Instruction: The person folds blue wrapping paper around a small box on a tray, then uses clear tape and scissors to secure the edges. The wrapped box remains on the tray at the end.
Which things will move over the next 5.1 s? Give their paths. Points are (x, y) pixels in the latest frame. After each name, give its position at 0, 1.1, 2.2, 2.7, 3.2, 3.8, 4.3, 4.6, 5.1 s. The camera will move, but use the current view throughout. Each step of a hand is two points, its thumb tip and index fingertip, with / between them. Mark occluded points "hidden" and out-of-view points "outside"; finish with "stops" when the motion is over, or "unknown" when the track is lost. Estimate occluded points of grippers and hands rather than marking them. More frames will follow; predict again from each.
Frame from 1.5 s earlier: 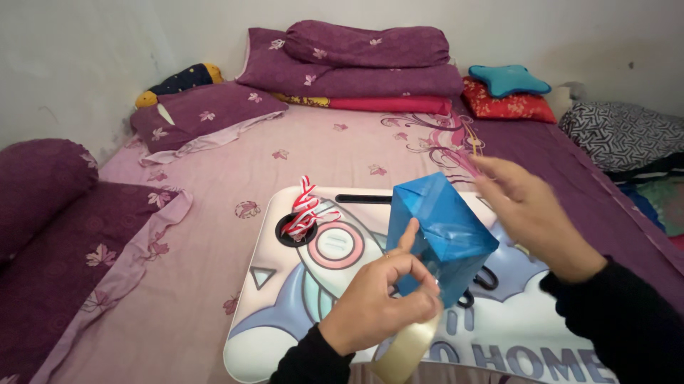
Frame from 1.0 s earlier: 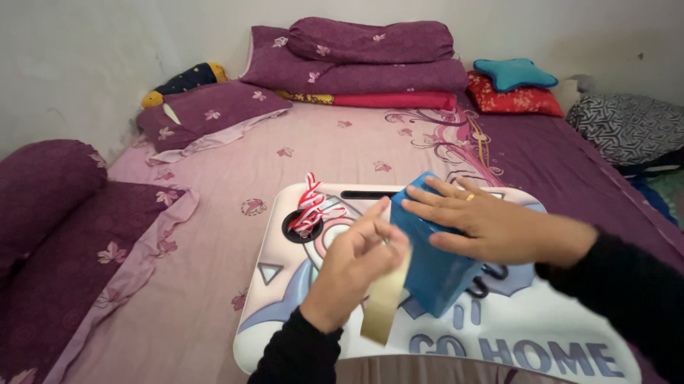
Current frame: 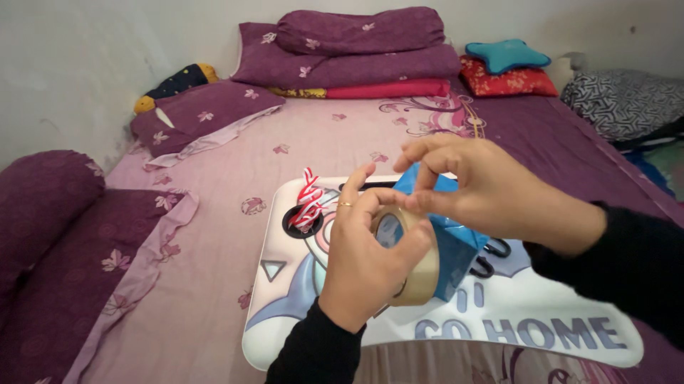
blue wrapped box: (449, 240) (449, 240) (449, 240) (449, 240) (449, 240) (453, 226) (457, 226) (460, 225) (451, 222)
roll of clear tape: (406, 256) (402, 251) (390, 260) (387, 263) (389, 264) (390, 262) (386, 262) (393, 262) (387, 254)
left hand: (424, 230)/(407, 204) (442, 251)/(406, 228) (441, 234)/(415, 250) (435, 238)/(409, 255) (434, 239)/(412, 253) (438, 243)/(412, 208) (432, 246)/(406, 212) (441, 245)/(413, 211) (437, 236)/(415, 202)
right hand: (411, 204)/(427, 202) (532, 200)/(534, 211) (522, 218)/(527, 229) (518, 223)/(518, 230) (516, 223)/(512, 224) (510, 223)/(507, 228) (513, 223)/(511, 203) (513, 221)/(507, 201) (501, 214)/(500, 206)

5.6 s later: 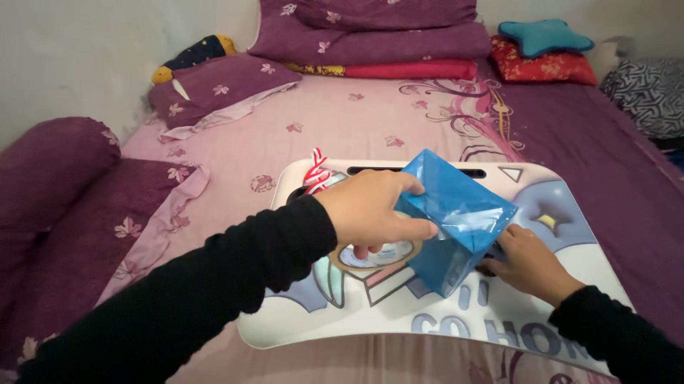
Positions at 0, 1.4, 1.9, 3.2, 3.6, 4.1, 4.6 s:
blue wrapped box: (457, 221) (448, 226) (448, 226) (448, 226) (448, 226) (435, 263) (432, 262)
roll of clear tape: (374, 247) (382, 253) (369, 251) (372, 255) (373, 261) (353, 263) (331, 233)
black-handled scissors: (489, 256) (506, 291) (489, 295) (496, 286) (495, 286) (535, 277) (527, 272)
left hand: (431, 233)/(412, 194) (415, 222)/(401, 240) (409, 216)/(402, 227) (402, 218)/(412, 230) (397, 223)/(410, 229) (384, 242)/(394, 248) (412, 183)/(387, 221)
right hand: (483, 263)/(487, 236) (534, 305)/(518, 316) (505, 310)/(496, 318) (540, 307)/(502, 322) (541, 305)/(500, 322) (610, 278)/(535, 312) (589, 284)/(527, 303)

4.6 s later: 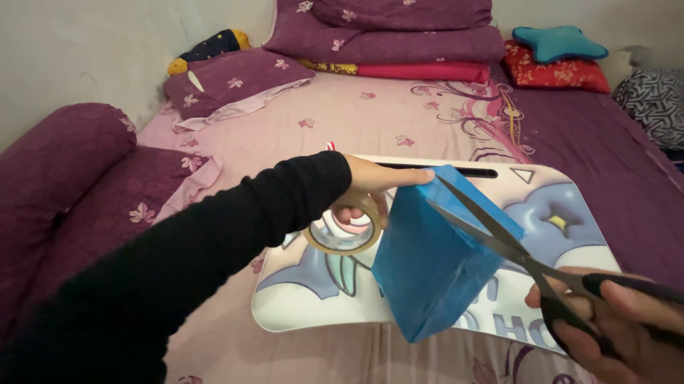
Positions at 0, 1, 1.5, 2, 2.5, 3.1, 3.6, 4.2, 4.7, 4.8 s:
blue wrapped box: (442, 252) (471, 206) (469, 216) (471, 214) (473, 212) (471, 211) (458, 216) (471, 217) (480, 211) (480, 211)
roll of clear tape: (344, 222) (400, 214) (400, 232) (386, 240) (375, 232) (370, 230) (374, 230) (390, 248) (427, 264) (432, 247)
black-handled scissors: (534, 267) (574, 231) (489, 149) (496, 179) (569, 189) (507, 256) (520, 256) stops
left hand: (427, 175)/(399, 213) (436, 156)/(425, 189) (446, 162)/(433, 222) (427, 166)/(421, 226) (431, 166)/(408, 222) (426, 169)/(398, 222) (429, 168)/(405, 224) (393, 222)/(412, 212) (439, 251)/(440, 223) (440, 240)/(421, 201)
right hand: (596, 277)/(534, 296) (531, 245)/(528, 212) (479, 192)/(499, 153) (494, 209)/(498, 172) (534, 201)/(557, 163) (500, 264)/(509, 247) (462, 211)/(474, 160) (480, 216)/(466, 157) (440, 224)/(453, 221) (451, 217)/(457, 211)

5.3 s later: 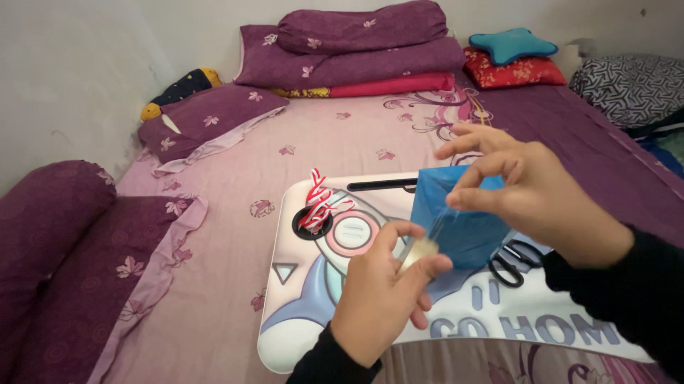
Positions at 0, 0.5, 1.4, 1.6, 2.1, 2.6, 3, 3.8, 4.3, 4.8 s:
roll of clear tape: (417, 267) (404, 295) (405, 274) (404, 274) (406, 272) (407, 273) (407, 274) (406, 269) (399, 271) (395, 266)
black-handled scissors: (510, 259) (510, 259) (510, 259) (510, 259) (510, 259) (510, 259) (510, 259) (505, 253) (540, 234) (552, 288)
left hand: (443, 262)/(424, 240) (413, 256)/(420, 256) (424, 228)/(423, 236) (422, 226)/(423, 234) (420, 227)/(424, 234) (423, 228)/(426, 236) (422, 228)/(426, 236) (423, 222)/(425, 233) (419, 226)/(421, 234) (416, 218)/(418, 235)
right hand: (456, 207)/(456, 204) (471, 180)/(476, 184) (465, 160)/(465, 159) (465, 161)/(465, 158) (462, 164)/(463, 156) (465, 162)/(466, 152) (463, 171)/(454, 162) (513, 261)/(521, 243) (545, 222)/(528, 231) (581, 296)/(548, 314)

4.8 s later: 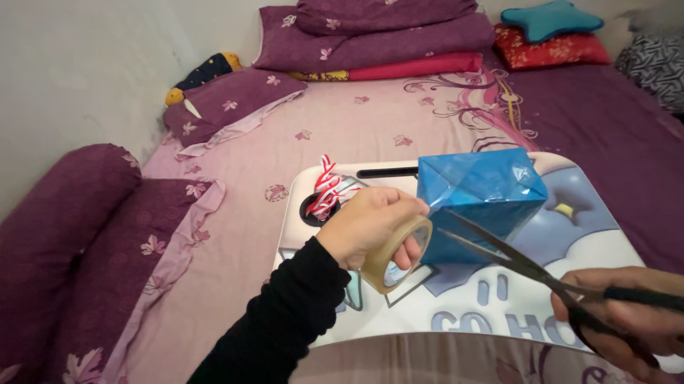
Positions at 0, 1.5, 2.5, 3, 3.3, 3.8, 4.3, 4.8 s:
blue wrapped box: (479, 203) (479, 203) (479, 203) (472, 205) (471, 218) (473, 225) stops
roll of clear tape: (399, 254) (395, 253) (369, 184) (395, 166) (400, 187) (408, 195) stops
black-handled scissors: (556, 285) (477, 243) (481, 236) (526, 268) (480, 138) (454, 143) stops
left hand: (421, 206)/(424, 224) (419, 208)/(419, 216) (394, 160)/(379, 147) (437, 189)/(403, 146) (439, 195)/(406, 160) (449, 233)/(412, 170) (435, 214)/(413, 172) (466, 241)/(412, 175)
right hand: (597, 294)/(561, 311) (492, 236)/(472, 276) (508, 236)/(483, 258) (521, 306)/(495, 260) (477, 184)/(489, 134) (452, 200)/(463, 139) stops

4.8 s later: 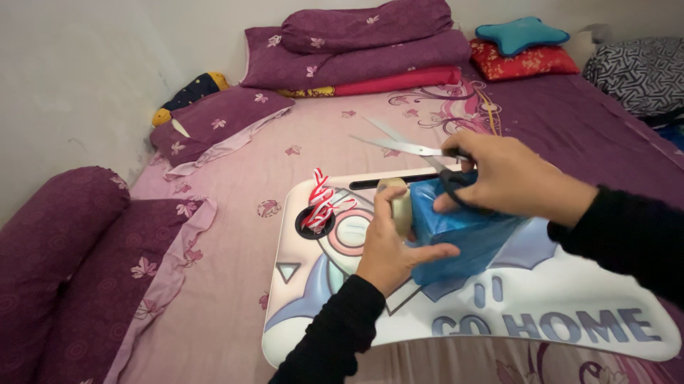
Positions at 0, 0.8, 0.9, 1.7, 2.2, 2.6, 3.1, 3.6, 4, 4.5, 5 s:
blue wrapped box: (464, 233) (443, 239) (443, 240) (449, 248) (431, 239) (428, 235) (435, 238) (423, 242) (427, 245) (426, 247) (433, 245)
roll of clear tape: (395, 207) (380, 229) (382, 233) (395, 216) (403, 220) (401, 226) (393, 229) (342, 258) (349, 245) (353, 234) (365, 244)
black-handled scissors: (438, 156) (469, 173) (463, 179) (453, 180) (479, 209) (474, 224) (495, 206) (488, 204) (492, 203) (480, 210) (488, 213)
left hand: (455, 248)/(400, 188) (410, 190)/(390, 211) (409, 194)/(379, 204) (445, 267)/(430, 209) (455, 263)/(438, 220) (448, 273)/(437, 233) (442, 266)/(430, 224) (365, 268)/(343, 240) (365, 247)/(346, 229) (378, 244)/(355, 223) (390, 250)/(363, 228)
right hand: (439, 205)/(446, 153) (458, 186)/(461, 177) (456, 193)/(460, 188) (453, 204)/(457, 178) (473, 239)/(486, 209) (471, 261)/(485, 220) (487, 229)/(496, 206) (475, 223)/(488, 204) (480, 227)/(503, 207) (469, 231)/(491, 211) (475, 233)/(499, 208)

